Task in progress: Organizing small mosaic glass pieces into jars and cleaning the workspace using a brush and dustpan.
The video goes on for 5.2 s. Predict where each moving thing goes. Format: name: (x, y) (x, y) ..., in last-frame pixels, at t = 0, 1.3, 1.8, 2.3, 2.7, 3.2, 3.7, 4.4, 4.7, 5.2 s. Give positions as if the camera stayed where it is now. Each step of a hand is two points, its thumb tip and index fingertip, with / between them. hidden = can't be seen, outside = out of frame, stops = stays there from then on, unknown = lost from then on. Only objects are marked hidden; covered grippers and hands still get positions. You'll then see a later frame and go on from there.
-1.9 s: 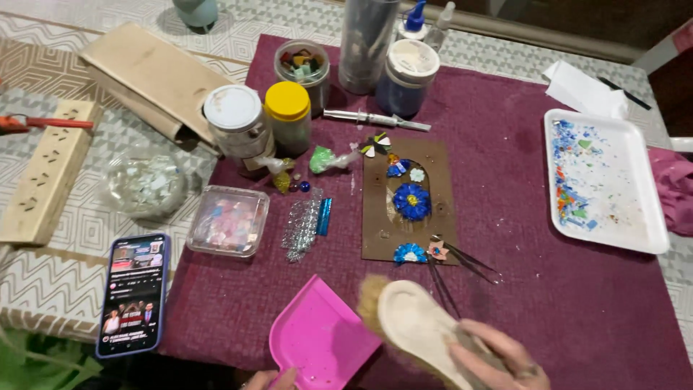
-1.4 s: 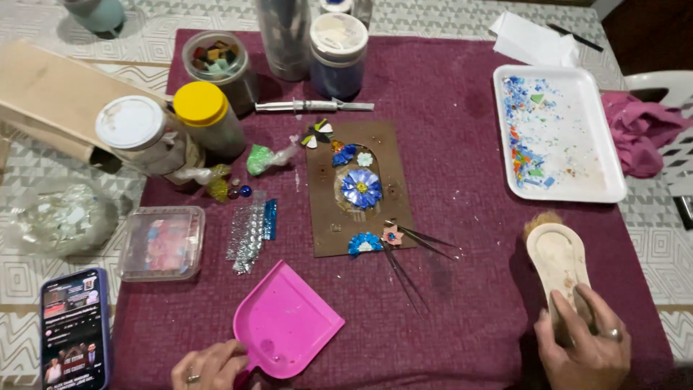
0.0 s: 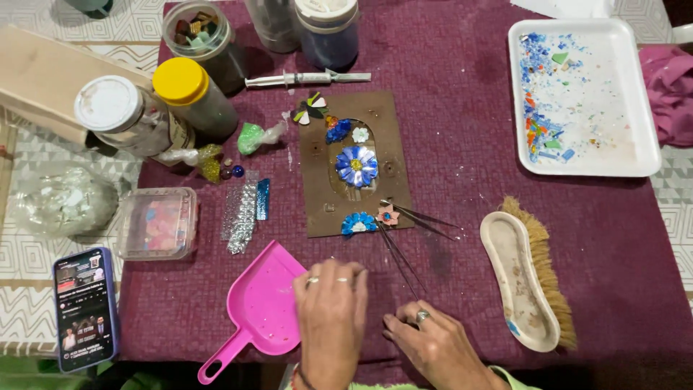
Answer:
pink plastic dustpan: (266, 301) (266, 301) (266, 301) (266, 301) (266, 301) (266, 301) (293, 296) (284, 304) stops
right hand: (393, 334)/(389, 316) (597, 129)/(603, 114) (484, 249)/(486, 193) (351, 265)/(349, 254) (348, 258)/(348, 249) (359, 261)/(353, 253) (346, 262)/(344, 251) (321, 288)/(318, 281) (319, 308)/(309, 301) (318, 313)/(308, 311)

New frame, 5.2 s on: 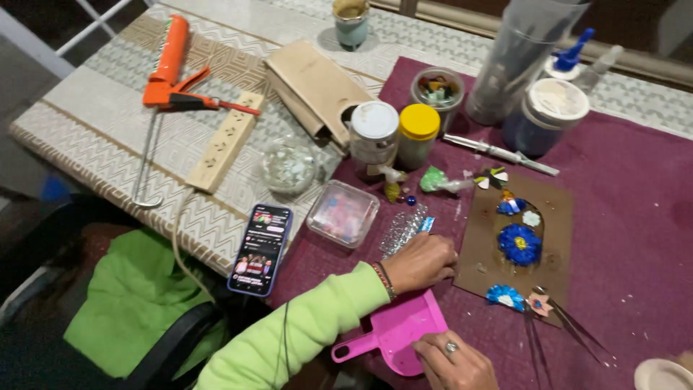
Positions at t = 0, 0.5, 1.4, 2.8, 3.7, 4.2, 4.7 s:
left hand: (453, 275)/(448, 267) (452, 275)/(451, 273) (449, 279)/(446, 272) (394, 318)/(393, 309) (303, 243)/(285, 238) unknown
right hand: (424, 355)/(419, 348) (427, 347)/(420, 339) (428, 351)/(418, 342) (484, 319)/(429, 326) (439, 337)/(437, 361) (443, 356)/(455, 356) (563, 378)/(575, 374)

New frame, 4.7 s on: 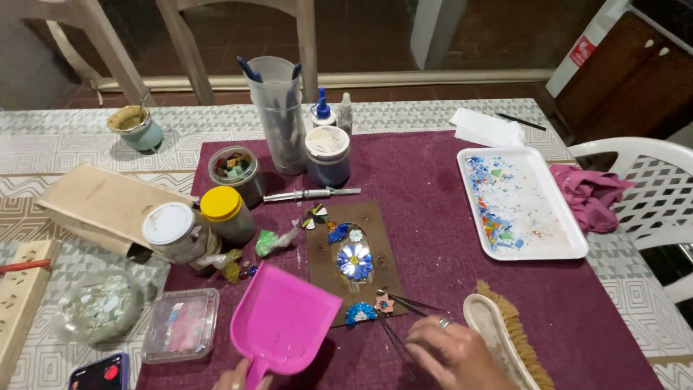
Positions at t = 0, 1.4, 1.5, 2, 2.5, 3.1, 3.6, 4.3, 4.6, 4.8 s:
pink plastic dustpan: hidden (523, 173) (518, 177) (501, 152) (394, 236) (444, 262) (438, 265) (436, 269) (436, 271) (426, 270)
wooden hand brush: (506, 338) (492, 330) (491, 329) (487, 339) (517, 316) (474, 199) (475, 248) (483, 215) (483, 235) (464, 202)
right hand: (410, 352)/(415, 343) (484, 374)/(511, 311) (485, 377)/(513, 311) outside/(503, 327) (527, 357)/(542, 295) (467, 206)/(482, 207) (457, 234)/(477, 231) (483, 231)/(493, 235) (480, 227)/(473, 204) (462, 208)/(463, 182)

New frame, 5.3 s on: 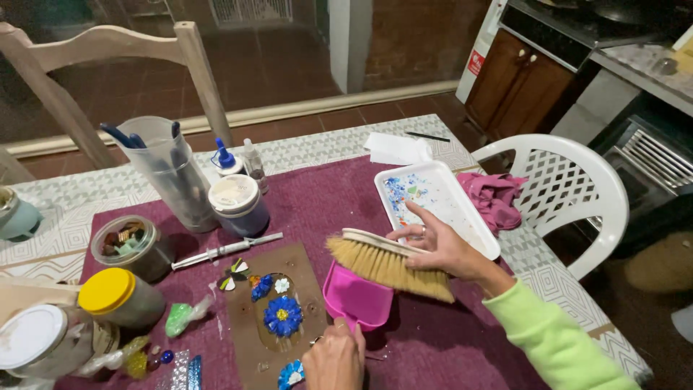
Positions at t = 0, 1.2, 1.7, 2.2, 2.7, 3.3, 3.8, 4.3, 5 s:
pink plastic dustpan: (357, 297) (461, 207) outside outside outside (431, 291) (419, 206) (414, 237) (386, 211)
wooden hand brush: (390, 262) (585, 317) (496, 307) (442, 317) (459, 334) (523, 325) (503, 349) (533, 311) (498, 359)
left hand: (356, 326)/(341, 332) (425, 233)/(429, 220) outside outside outside (429, 354)/(415, 331) (411, 265)/(402, 237) (413, 263)/(414, 261) (403, 256)/(394, 248)
right hand: (406, 264)/(403, 202) (570, 308)/(533, 299) (519, 319)/(511, 292) (463, 341)/(457, 313) (485, 354)/(481, 321) (545, 320)/(538, 310) (515, 347)/(493, 331) (526, 342)/(496, 314) (492, 360)/(473, 326)

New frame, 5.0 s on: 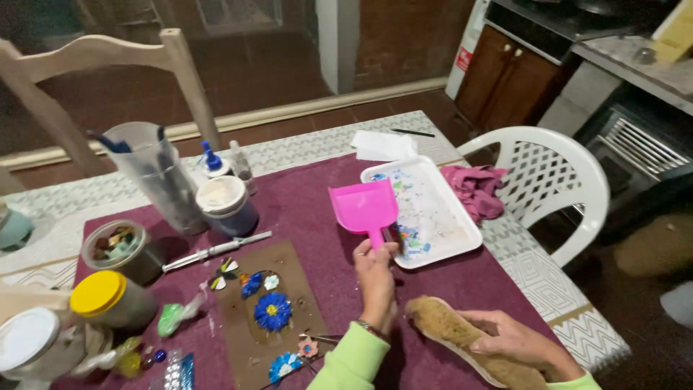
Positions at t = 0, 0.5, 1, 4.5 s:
pink plastic dustpan: (365, 207) (292, 212) (291, 213) (194, 177)
wooden hand brush: (471, 341) (460, 326) stops
white foam tray with glass bits: (422, 211) (416, 209) (342, 222) (208, 177)
left hand: (382, 249)/(374, 242) (314, 252)/(304, 247) (317, 256)/(301, 249) (58, 336)/outside
right hand: (469, 344)/(453, 313) (459, 230)/(458, 229) (384, 243)/(380, 234) unknown

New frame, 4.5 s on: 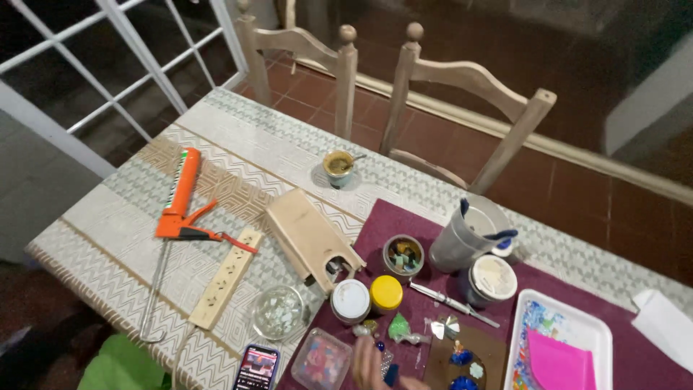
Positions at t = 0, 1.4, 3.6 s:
glass jar with white lid: (351, 302) (311, 269) outside
left hand: (398, 363)/(373, 337) (289, 299)/(230, 220) outside

